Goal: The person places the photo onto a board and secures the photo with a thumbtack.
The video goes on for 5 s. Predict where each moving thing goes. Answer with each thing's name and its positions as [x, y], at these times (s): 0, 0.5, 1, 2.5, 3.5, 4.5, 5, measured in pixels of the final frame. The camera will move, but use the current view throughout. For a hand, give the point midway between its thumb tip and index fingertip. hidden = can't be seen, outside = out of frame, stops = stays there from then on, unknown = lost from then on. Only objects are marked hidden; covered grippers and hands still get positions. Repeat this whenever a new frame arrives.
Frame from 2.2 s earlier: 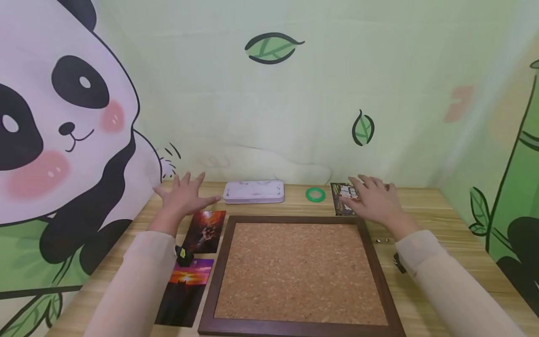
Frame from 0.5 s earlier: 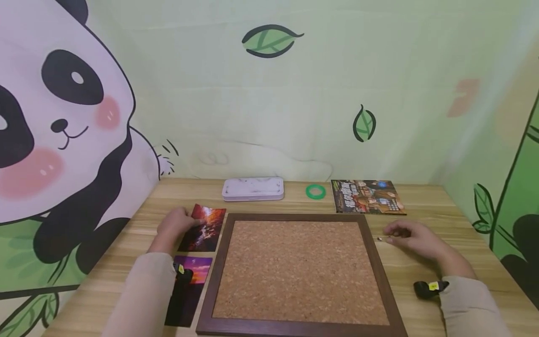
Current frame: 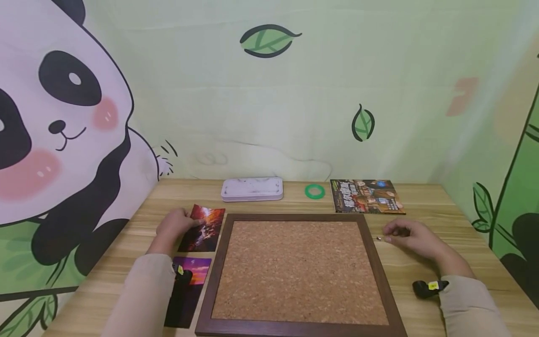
red autumn forest stream photo: [202, 228] [202, 229] [202, 229] [247, 232] [251, 250] [248, 254] [250, 254]
small metal thumbtack: [386, 238] [388, 238] [390, 238] [345, 208] [254, 216] [250, 224] [253, 228]
left hand: [198, 218] [198, 218] [199, 217] [231, 208] [242, 223] stops
right hand: [373, 229] [374, 230] [377, 231] [335, 205] [252, 213] [250, 220] [250, 224]

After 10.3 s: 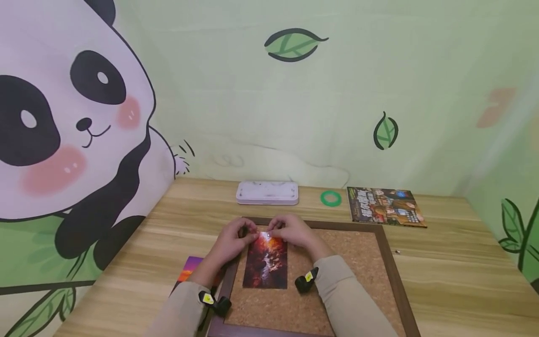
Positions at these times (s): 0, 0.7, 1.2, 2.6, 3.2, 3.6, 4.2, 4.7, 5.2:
right hand: [266, 227] [267, 226] [267, 226] [268, 226] [268, 226] [267, 224] [272, 221] [301, 212] [353, 214]

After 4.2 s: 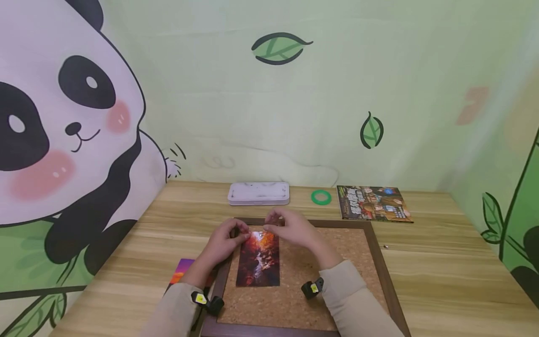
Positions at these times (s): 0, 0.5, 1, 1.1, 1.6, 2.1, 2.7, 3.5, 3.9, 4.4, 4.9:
purple sunset photo: [180, 274] [180, 274] [180, 274] [180, 274] [180, 274] [180, 274] [194, 291] [201, 268] stops
left hand: [247, 227] [247, 226] [247, 225] [247, 225] [234, 218] [211, 230] [204, 246] [204, 236] [200, 238] stops
right hand: [263, 220] [291, 211] [342, 212] [353, 213] [378, 225] [376, 225] [375, 228] [374, 228] [374, 232] [374, 237] [373, 239]

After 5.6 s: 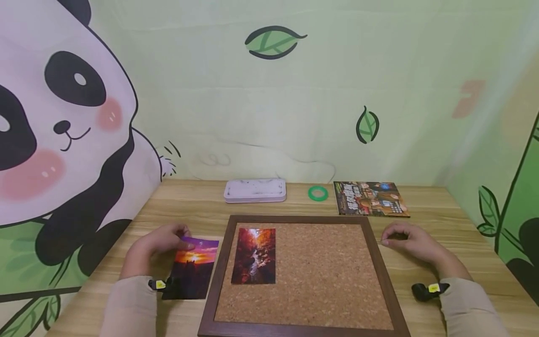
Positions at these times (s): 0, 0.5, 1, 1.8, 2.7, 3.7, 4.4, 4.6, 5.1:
purple sunset photo: [190, 267] [193, 242] [206, 218] [283, 230] [304, 253] stops
small metal thumbtack: [383, 242] [386, 237] [386, 229] [330, 204] [302, 226] stops
left hand: [194, 238] [190, 212] [191, 198] [261, 205] [285, 225] stops
right hand: [370, 235] [372, 230] [373, 224] [323, 199] [296, 220] stops

